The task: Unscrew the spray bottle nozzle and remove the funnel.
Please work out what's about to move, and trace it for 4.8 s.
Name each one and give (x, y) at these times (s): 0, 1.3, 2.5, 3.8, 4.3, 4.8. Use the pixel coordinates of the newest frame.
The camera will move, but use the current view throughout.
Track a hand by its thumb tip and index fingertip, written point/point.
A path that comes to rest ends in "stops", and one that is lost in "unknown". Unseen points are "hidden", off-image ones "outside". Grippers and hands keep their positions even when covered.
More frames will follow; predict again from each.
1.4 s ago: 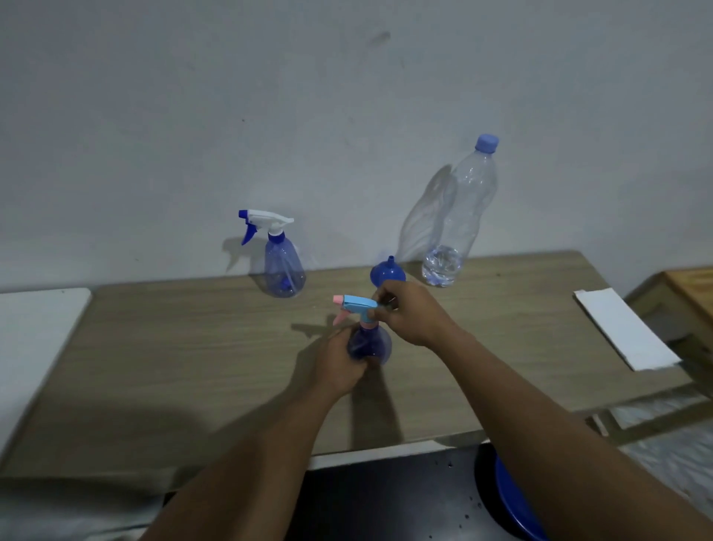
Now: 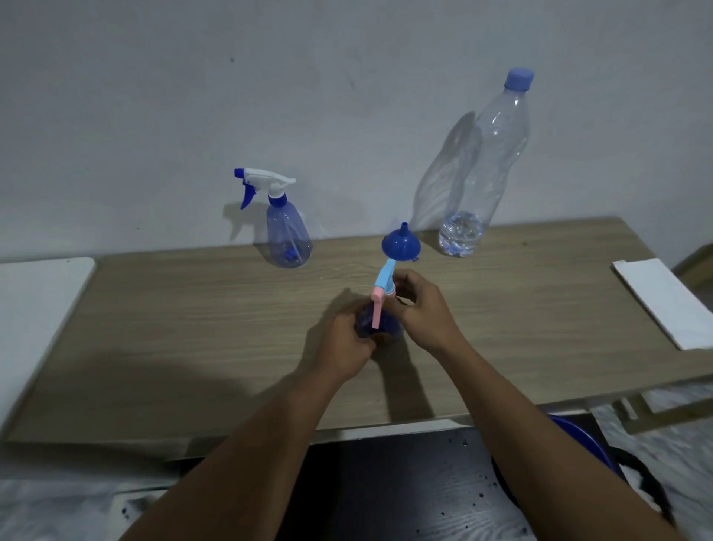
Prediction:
light blue and pink spray nozzle: (383, 283) (383, 294) (445, 263) (452, 311) stops
blue plastic funnel: (401, 243) (401, 243) (401, 243) (398, 241) (416, 240) (421, 253)
left hand: (385, 340)/(381, 313) (386, 337)/(380, 305) (399, 339)/(387, 309) (396, 333)/(374, 298) (393, 335)/(384, 299) (395, 338)/(383, 314)
right hand: (380, 297)/(382, 280) (386, 309)/(382, 257) (439, 273)/(443, 250) (393, 257)/(407, 240) (405, 253)/(428, 230) (404, 266)/(425, 214)

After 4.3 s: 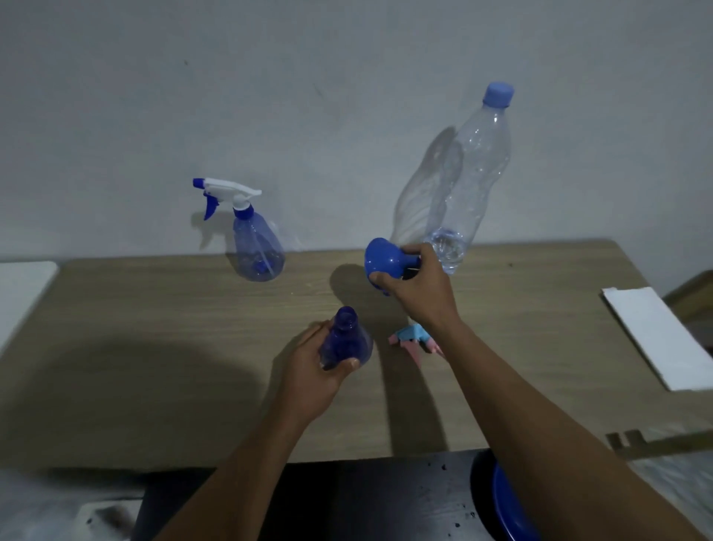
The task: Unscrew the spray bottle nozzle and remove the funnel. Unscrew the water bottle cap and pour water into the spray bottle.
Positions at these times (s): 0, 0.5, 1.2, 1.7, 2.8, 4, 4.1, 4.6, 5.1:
blue plastic funnel: (385, 262) (381, 283) (342, 293) (342, 303) stops
large clear water bottle: (471, 182) (471, 182) (471, 182) (471, 182) (479, 187) (528, 270) (532, 282) (513, 295) (510, 296)
light blue bottle cap: (498, 95) (498, 95) (498, 95) (498, 95) (505, 93) (552, 158) (559, 170) (599, 187) (612, 185)
left hand: (356, 363)/(347, 325) (358, 367)/(347, 341) (359, 364)/(344, 338) (357, 364)/(347, 331) (458, 276)/(435, 257) (527, 300)/(478, 252) (528, 304)/(480, 260) (522, 315)/(488, 269) (521, 315)/(483, 267)
right hand: (373, 276)/(400, 251) (362, 295)/(388, 239) (329, 328)/(363, 264) (329, 334)/(365, 272) (477, 170)/(529, 111) (533, 234)/(569, 136) (536, 247)/(577, 148) (549, 196)/(563, 189) (556, 189)/(555, 186)

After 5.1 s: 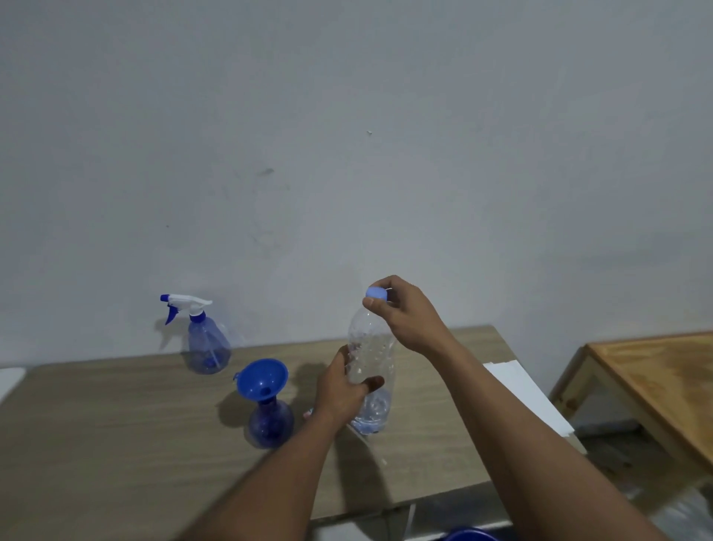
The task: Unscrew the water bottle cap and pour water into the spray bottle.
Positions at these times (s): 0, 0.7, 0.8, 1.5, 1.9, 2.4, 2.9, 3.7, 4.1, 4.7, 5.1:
large clear water bottle: (371, 364) (373, 357) (374, 356) (373, 352) (374, 351) (375, 346) (374, 344) (364, 349) (356, 336) (343, 332) (335, 357)
light blue bottle cap: (377, 294) (374, 284) (374, 284) (375, 281) (378, 280) (418, 366) (408, 423) stops
left hand: (382, 378)/(360, 346) (384, 365)/(361, 335) (382, 365)/(363, 336) (378, 365)/(365, 333) (378, 366)/(362, 338) (378, 365)/(365, 340) (375, 366)/(357, 338) (290, 386)/(232, 363) (288, 382)/(242, 363) (287, 392)/(263, 382) (286, 392)/(261, 379)
right hand: (366, 296)/(371, 294) (368, 286)/(371, 282) (368, 285)/(368, 280) (365, 285)/(368, 269) (374, 285)/(370, 278) (414, 372)/(415, 362) (406, 429)/(408, 416) (345, 344)/(378, 291) (331, 335)/(347, 271) (318, 328)/(318, 261) (316, 362)/(281, 312)

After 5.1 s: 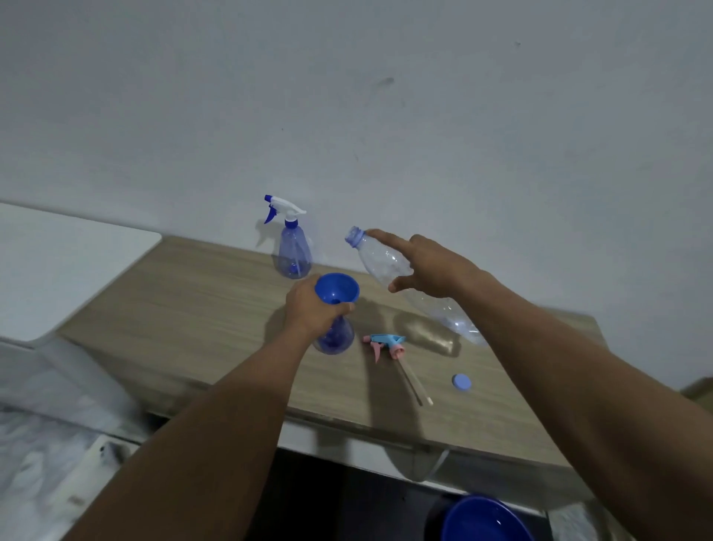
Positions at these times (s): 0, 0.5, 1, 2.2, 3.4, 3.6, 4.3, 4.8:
large clear water bottle: (412, 283) (426, 288) (444, 282) (452, 284) (404, 258) (402, 256) (404, 245) (404, 245)
left hand: (356, 307)/(335, 289) (354, 305)/(334, 283) (354, 306)/(335, 285) (355, 308)/(336, 284) (356, 307)/(340, 281) (354, 309)/(339, 283) (325, 333)/(325, 321) (327, 330)/(332, 320)
right hand: (390, 286)/(369, 228) (394, 297)/(360, 248) (402, 292)/(360, 249) (408, 299)/(369, 256) (392, 249)/(433, 197) (395, 243)/(424, 198) (312, 301)/(337, 271) (324, 292)/(336, 250)

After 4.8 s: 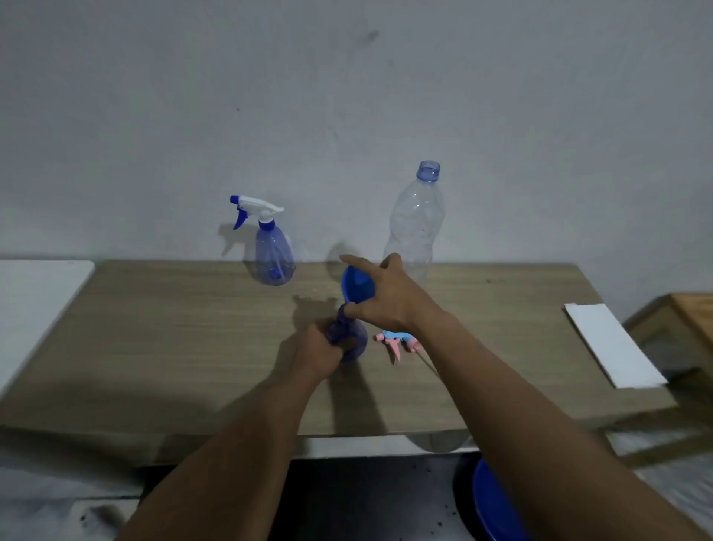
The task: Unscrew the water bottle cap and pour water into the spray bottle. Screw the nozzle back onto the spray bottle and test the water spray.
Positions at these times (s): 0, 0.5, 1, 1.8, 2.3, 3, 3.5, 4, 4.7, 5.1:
light blue and pink spray nozzle: (398, 340) (398, 340) (398, 340) (394, 334) (403, 286) (364, 229) (340, 291) (333, 298) (343, 294) (343, 293)
blue plastic funnel: (356, 284) (398, 327) (377, 386) stops
right hand: (344, 308)/(344, 254) (385, 346)/(401, 301) (368, 404)/(385, 365) (403, 337)/(404, 323) (413, 295)/(409, 272) (364, 244)/(373, 225) (345, 300)/(347, 284) (342, 312)/(339, 296) (342, 313)/(341, 300) (342, 312)/(344, 303)

